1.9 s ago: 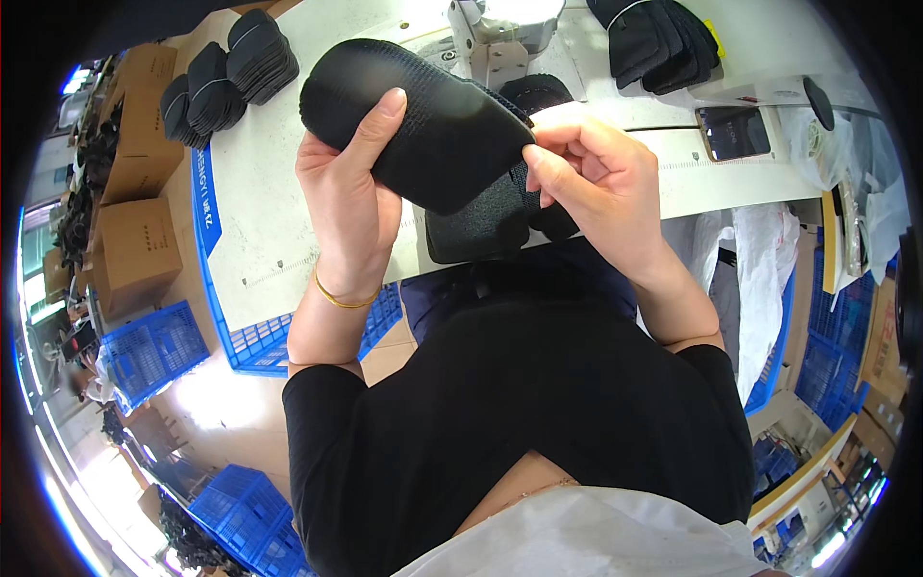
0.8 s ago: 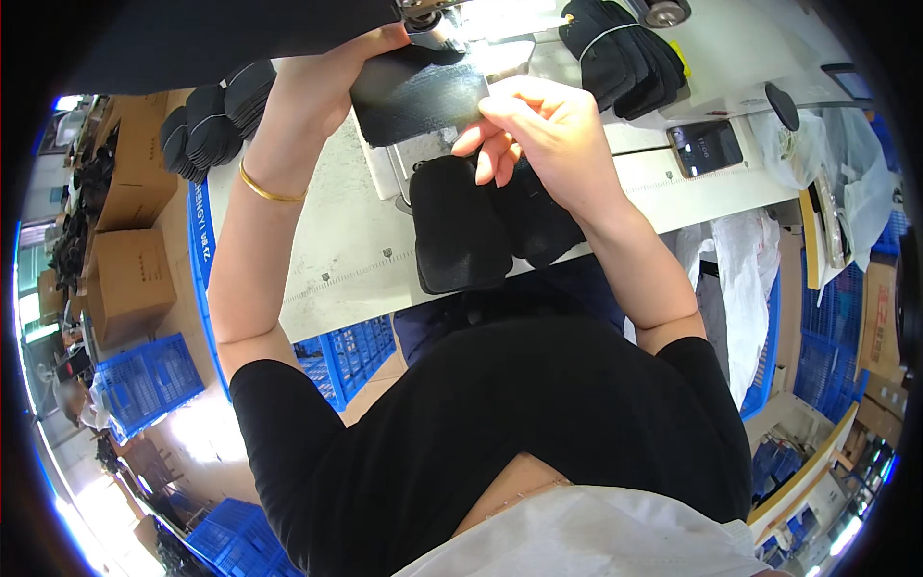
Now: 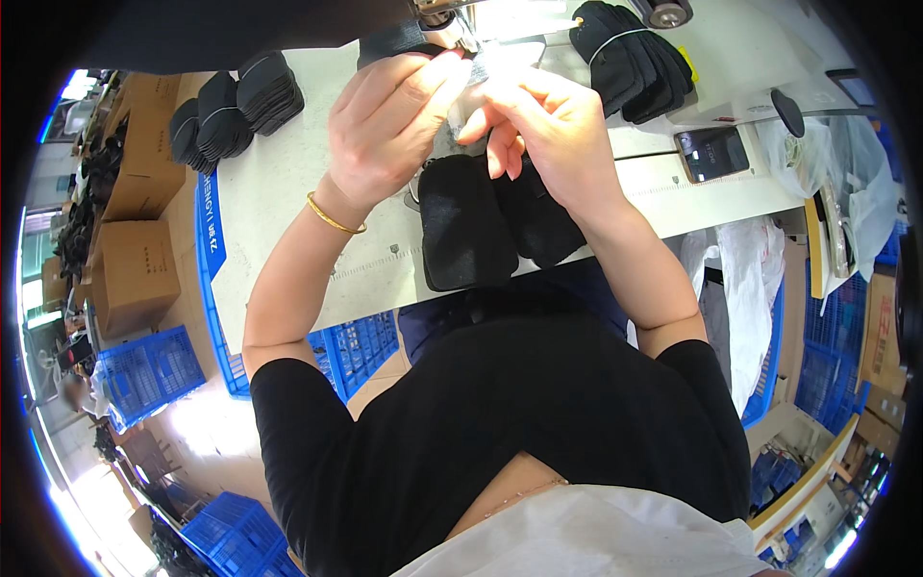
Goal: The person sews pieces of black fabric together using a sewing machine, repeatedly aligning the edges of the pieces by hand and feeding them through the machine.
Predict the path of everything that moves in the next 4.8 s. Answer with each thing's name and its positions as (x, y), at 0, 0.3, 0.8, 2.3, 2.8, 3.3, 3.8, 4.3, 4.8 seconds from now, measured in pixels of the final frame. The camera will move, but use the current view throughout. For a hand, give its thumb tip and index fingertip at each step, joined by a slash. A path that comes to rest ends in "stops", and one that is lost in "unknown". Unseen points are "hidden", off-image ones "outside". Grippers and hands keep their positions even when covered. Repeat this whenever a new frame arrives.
black layered fabric piece: (411, 52) (391, 41) (384, 39) (417, 91) (371, 56) (390, 47) (431, 115) (435, 92) (424, 54)
left hand: (434, 106)/(450, 78) (435, 93)/(449, 61) (444, 88)/(455, 58) (455, 148)/(469, 118) (437, 96)/(454, 70) (447, 87)/(455, 63) (384, 124)/(416, 85) (458, 168)/(478, 115) (451, 121)/(474, 83)
right hand: (493, 89)/(478, 115) (497, 98)/(478, 111) (493, 109)/(475, 120) (501, 128)/(489, 152) (496, 92)/(477, 111) (501, 103)/(481, 111) (484, 131)/(472, 143) (493, 148)/(466, 153) (489, 118)/(473, 134)

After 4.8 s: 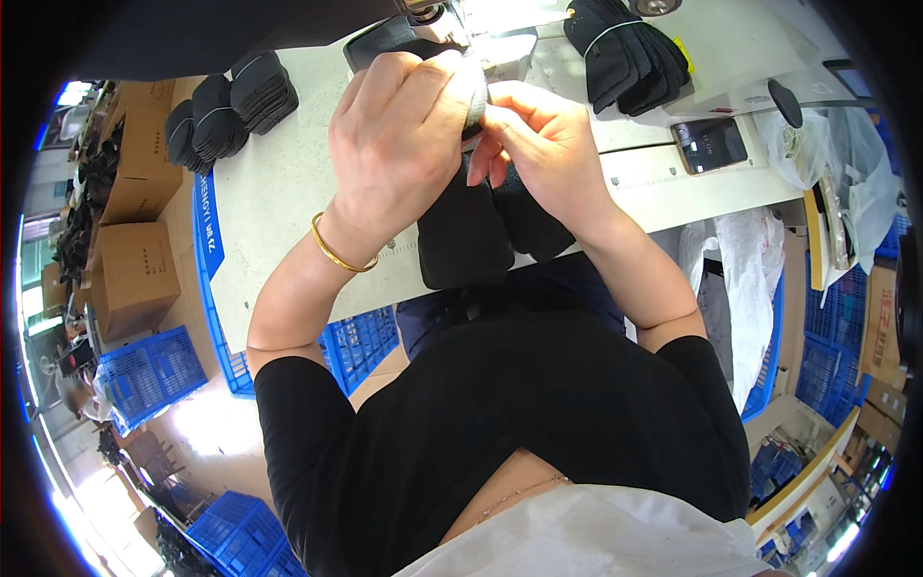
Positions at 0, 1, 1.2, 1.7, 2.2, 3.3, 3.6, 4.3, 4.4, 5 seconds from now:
black rounded fabric piece: (464, 231) (468, 229) (460, 229) (419, 160) (409, 133) (418, 63) (401, 41) (369, 42) (387, 34) (432, 58)
black mesh fabric piece: (534, 219) (526, 185) (516, 184) hidden hidden hidden hidden hidden hidden hidden
left hand: (444, 116)/(466, 76) (454, 186)/(424, 139) (451, 193)/(424, 146) (408, 134)/(397, 112) (387, 91)/(377, 72) (429, 117)/(447, 96) (425, 98)/(441, 70) (434, 86)/(445, 59) (439, 83)/(451, 55) (419, 83)/(441, 60)
right hand: (482, 111)/(467, 128) (544, 178)/(566, 132) (553, 162)/(568, 124) (503, 159)/(489, 147) (509, 150)/(504, 150) (486, 97)/(471, 113) (481, 84)/(465, 105) (483, 93)/(467, 104) (481, 97)/(467, 106) (482, 112)/(471, 125)

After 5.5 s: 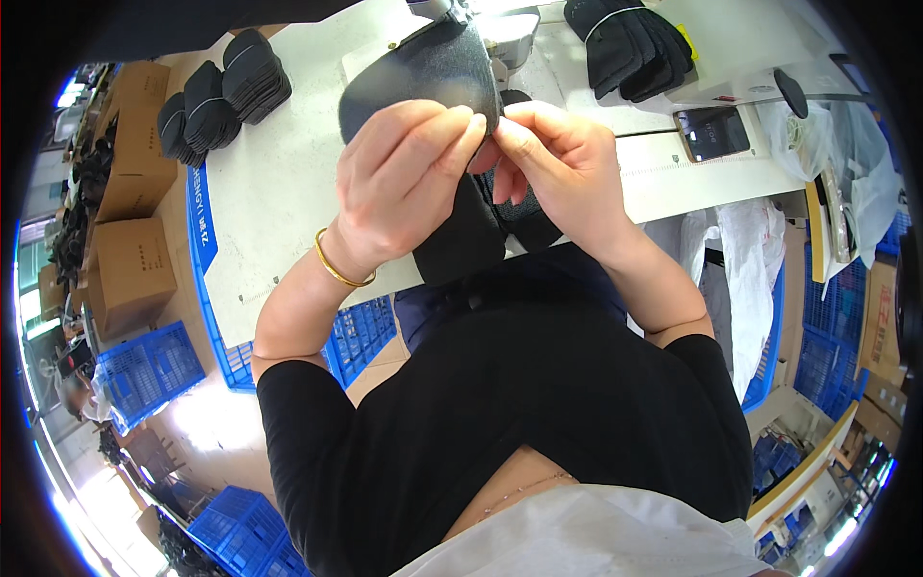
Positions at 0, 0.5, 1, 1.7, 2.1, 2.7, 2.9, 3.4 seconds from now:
black rounded fabric piece: (425, 84) (410, 68) (357, 33) (346, 31) (427, 79) (425, 54) (408, 31) (424, 63)
left hand: (451, 153)/(473, 120) (449, 129)/(458, 98) (431, 72)/(446, 42) (416, 60)/(442, 27) (391, 118)/(428, 86) (462, 135)/(484, 79) (460, 113)/(479, 63) (392, 52)/(352, 18)
right hand: (497, 126)/(483, 147) (502, 107)/(485, 135) (486, 63)/(465, 87) (496, 76)/(472, 87) (465, 110)/(456, 120) (489, 115)/(464, 113) (483, 99)/(463, 104) (514, 134)/(530, 96)

